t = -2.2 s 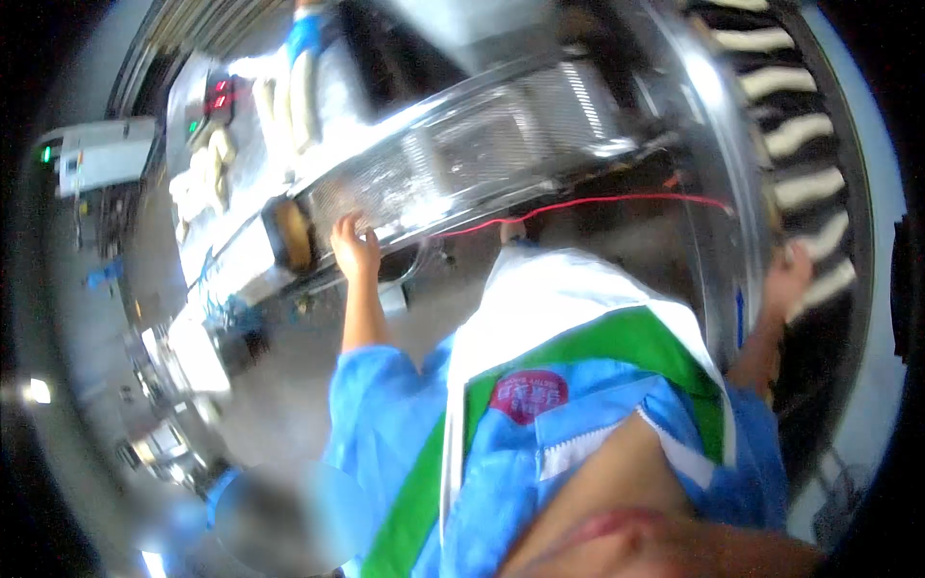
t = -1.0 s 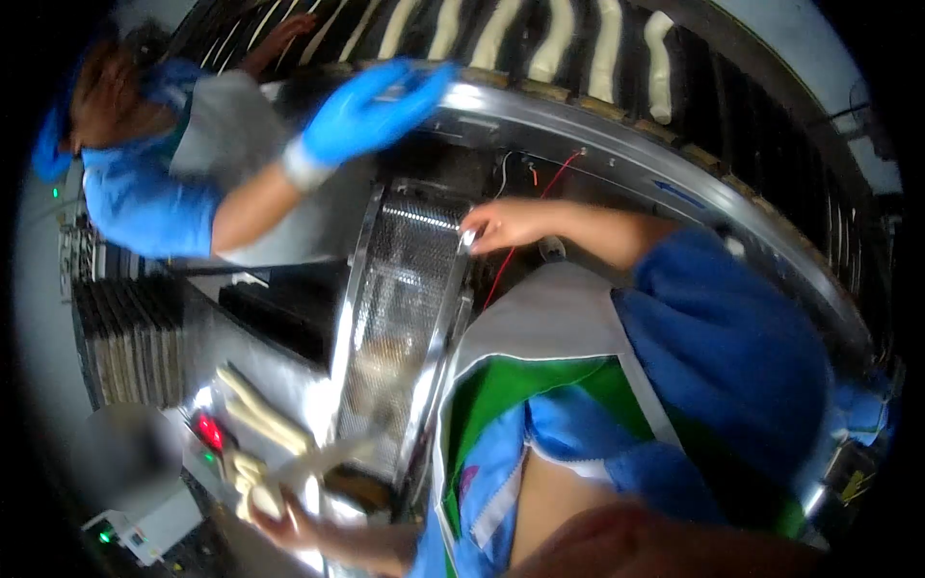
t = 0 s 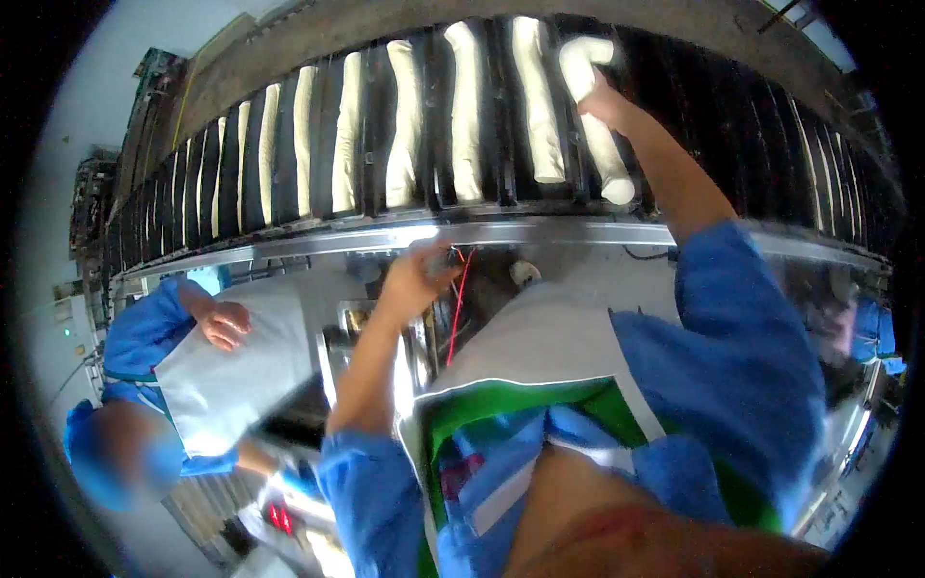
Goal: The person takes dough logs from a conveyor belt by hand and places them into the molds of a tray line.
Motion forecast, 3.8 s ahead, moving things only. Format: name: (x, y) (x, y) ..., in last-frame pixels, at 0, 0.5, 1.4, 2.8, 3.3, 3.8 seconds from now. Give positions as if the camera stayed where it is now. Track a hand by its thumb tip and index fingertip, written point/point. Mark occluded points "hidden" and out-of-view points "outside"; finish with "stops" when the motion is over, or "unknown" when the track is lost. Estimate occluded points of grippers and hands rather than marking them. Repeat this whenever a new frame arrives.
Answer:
pale dough log: (596, 123) (596, 121) (595, 89) stops
pale dough log: hidden hidden (370, 521) (378, 522) (369, 508) (381, 554)
left hand: (456, 279)/(447, 251) (387, 370)/(381, 362) (399, 429)/(387, 426) (410, 517)/(398, 517) (405, 500)/(395, 500) (420, 552)/(412, 553)
right hand: (573, 101)/(586, 68) (577, 83)/(593, 55) (535, 139)/(531, 121) (377, 446)/(366, 451) (388, 412)/(372, 411) (394, 468)/(382, 467)

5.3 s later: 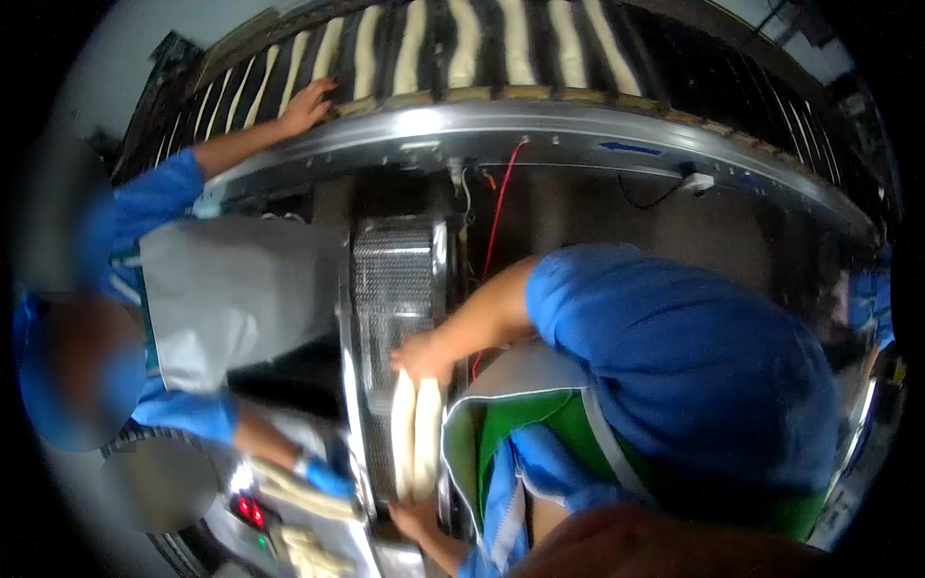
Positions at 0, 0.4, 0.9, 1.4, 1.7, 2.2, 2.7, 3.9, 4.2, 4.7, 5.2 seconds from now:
pale dough log: (428, 433) (578, 196) (711, 42) (700, 55) (688, 58) (671, 57) stops
pale dough log: (403, 433) (556, 175) (677, 51) (659, 51) (643, 51) stops
pale dough log: hidden hidden hidden hidden hidden hidden hidden (400, 486) (407, 489) (410, 465) (410, 432)
left hand: (425, 497)/(401, 495) (469, 262)/(470, 238) (682, 41)/(679, 19) (676, 104)/(683, 96) (554, 186)/(552, 170) (454, 451)/(438, 457) (440, 489)/(428, 493) (411, 496)/(401, 493) (419, 488)/(407, 483) (427, 508)/(407, 507) (427, 485)/(410, 486)
right hand: (446, 379)/(425, 375) (623, 217)/(607, 201) (704, 93)/(708, 93) (714, 111)/(710, 108) (703, 117)/(699, 112) (487, 248)/(463, 240) (433, 341)/(407, 336) (399, 361)/(377, 362) (404, 407)/(380, 416) (409, 416)/(391, 419) (414, 364)/(399, 369)

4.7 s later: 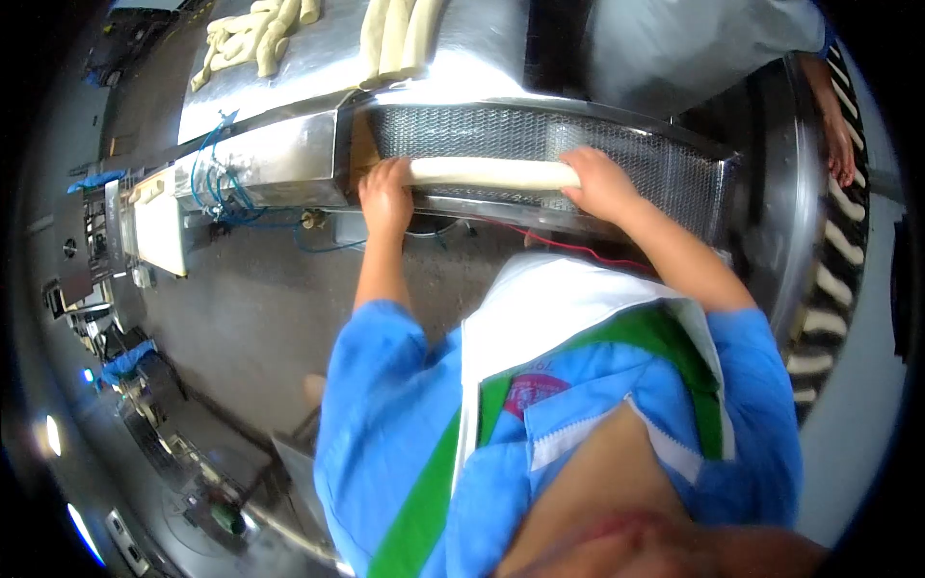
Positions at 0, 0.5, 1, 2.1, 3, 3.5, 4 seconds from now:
pale dough log: (488, 173) (547, 185) (534, 198) (467, 198) (584, 219) (868, 278) (869, 232)
pale dough log: hidden hidden (406, 148) (470, 160) (582, 187) (888, 285) (883, 228)
left hand: (406, 186)/(408, 160) (452, 191)/(452, 170) (407, 208)/(409, 185) (370, 224)/(373, 206) (472, 190)/(482, 167) (858, 246)/(867, 240) (849, 223)/(857, 205)
right hand: (570, 190)/(563, 162) (635, 212)/(630, 191) (648, 211)/(646, 197) (552, 194)/(547, 174) (664, 250)/(660, 238) (886, 291)/(889, 277) (884, 255)/(887, 243)

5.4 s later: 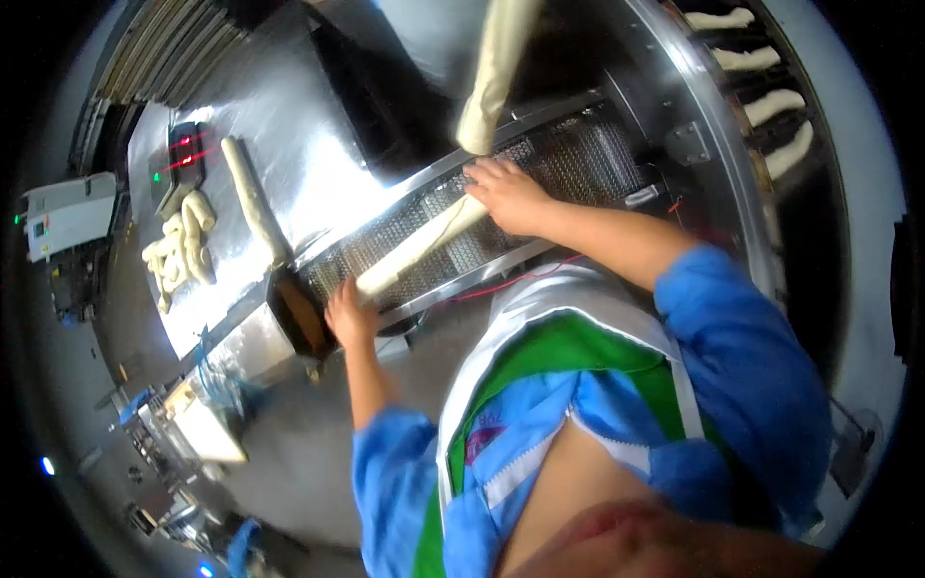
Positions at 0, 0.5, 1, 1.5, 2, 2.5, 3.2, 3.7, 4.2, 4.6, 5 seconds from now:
pale dough log: (422, 243) (467, 226) (748, 215) (739, 239) (758, 231) (733, 218) stops
bent pale dough log: (494, 72) (494, 72) (494, 72) (494, 72) (687, 125) (690, 112) stops
pale dough log: hidden hidden hidden hidden hidden hidden (230, 290) (242, 286) (261, 310) (272, 297) (641, 183)
left hand: (369, 300)/(351, 276) (392, 282)/(374, 265) (688, 212)/(709, 185) (680, 257)/(695, 247) (646, 90)/(672, 87) (660, 106)/(656, 94) (331, 260)/(322, 246) (250, 298)/(242, 284) (272, 319)/(263, 304) (256, 316)/(253, 301) (533, 218)/(557, 173)
right hand: (493, 208)/(470, 184) (566, 200)/(554, 186) (831, 217)/(831, 190) (753, 238)/(748, 219) (762, 217)/(756, 210) (736, 100)/(731, 95) (603, 127)/(600, 107) (318, 245)/(303, 234) (297, 291)/(292, 286) (316, 276)/(313, 271) (728, 168)/(717, 143)

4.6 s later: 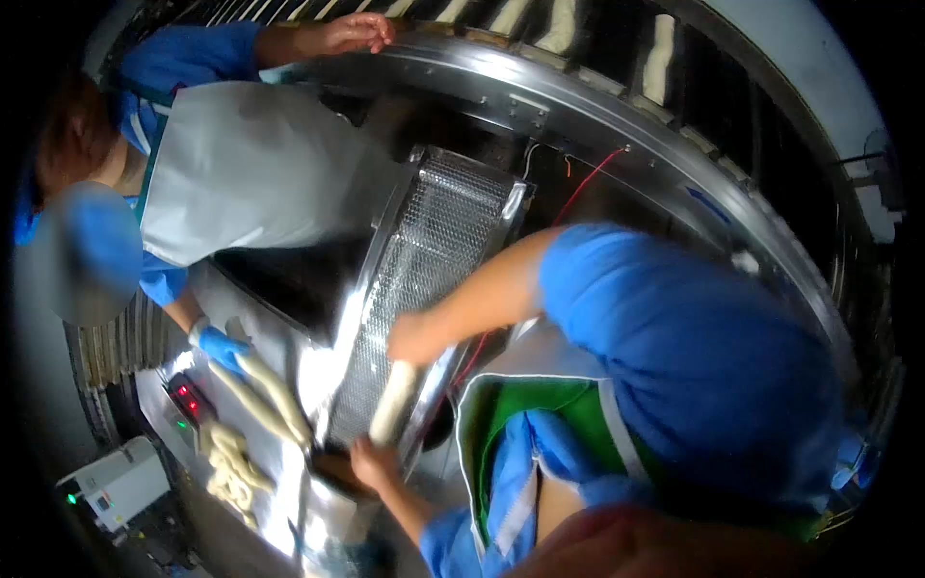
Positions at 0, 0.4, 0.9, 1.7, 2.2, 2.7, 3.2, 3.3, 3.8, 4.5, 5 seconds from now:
pale dough log: (659, 58) (659, 58) (659, 58) (659, 58) (659, 58) (659, 58) (659, 58) (659, 58) (710, 59) (726, 52) (693, 68)
pale dough log: (393, 402) (615, 57) (612, 26) (643, 47) stops
pale dough log: hidden hidden hidden (377, 416) (376, 408) (406, 361) (773, 75) (800, 69) (767, 79) (759, 59) (725, 87)
left hand: (381, 445)/(367, 434) (587, 115)/(578, 75) (584, 106)/(575, 86) (409, 405)/(380, 399) (383, 453)/(360, 440) (389, 420)/(372, 414) (693, 131)/(689, 102) (740, 123)/(736, 97) (697, 104)/(699, 96) (696, 111)/(699, 100) (463, 359)/(446, 361)
right hand: (422, 351)/(416, 350) (638, 22)/(621, 13) (618, 35)/(603, 23) (519, 196)/(499, 188) (399, 361)/(379, 366) (434, 297)/(430, 294) (729, 71)/(722, 61) (739, 55)/(735, 41) (718, 105)/(718, 83) (714, 122)/(714, 95) (709, 114)/(706, 98)

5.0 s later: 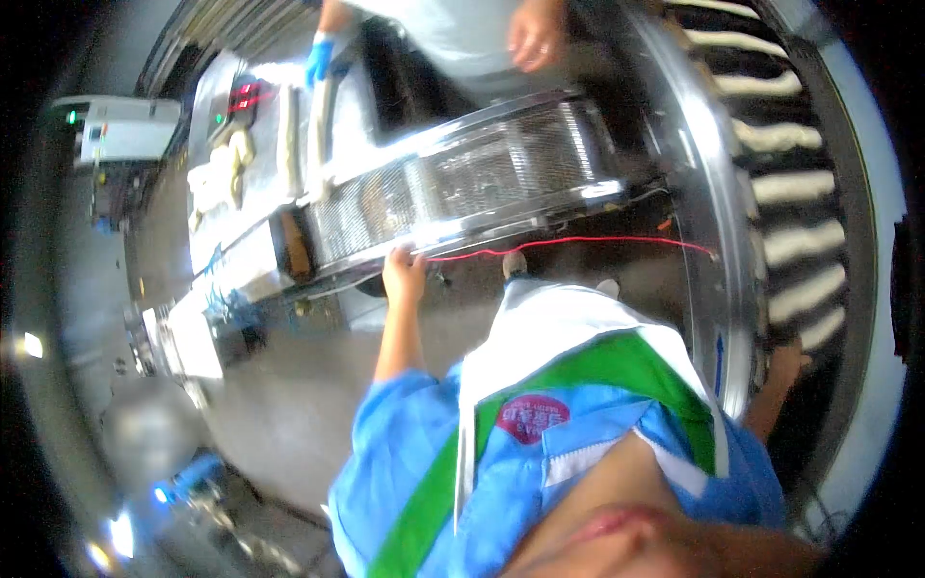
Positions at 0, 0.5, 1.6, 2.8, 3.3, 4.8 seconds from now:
pale dough log: hidden hidden (332, 224) (373, 219) (407, 205) (783, 249)
pale dough log: hidden hidden hidden hidden (290, 238) (826, 241)
left hand: (421, 254)/(411, 243) (341, 238)/(328, 228) (334, 221)/(335, 213) (358, 243)/(347, 225) (346, 235)/(344, 217) (708, 239)/(734, 214)
right hand: (779, 335)/(791, 323) (641, 198)/(655, 171) (662, 329)/(668, 324) (599, 195)/(595, 176) (484, 188)/(472, 168) (826, 225)/(834, 219)

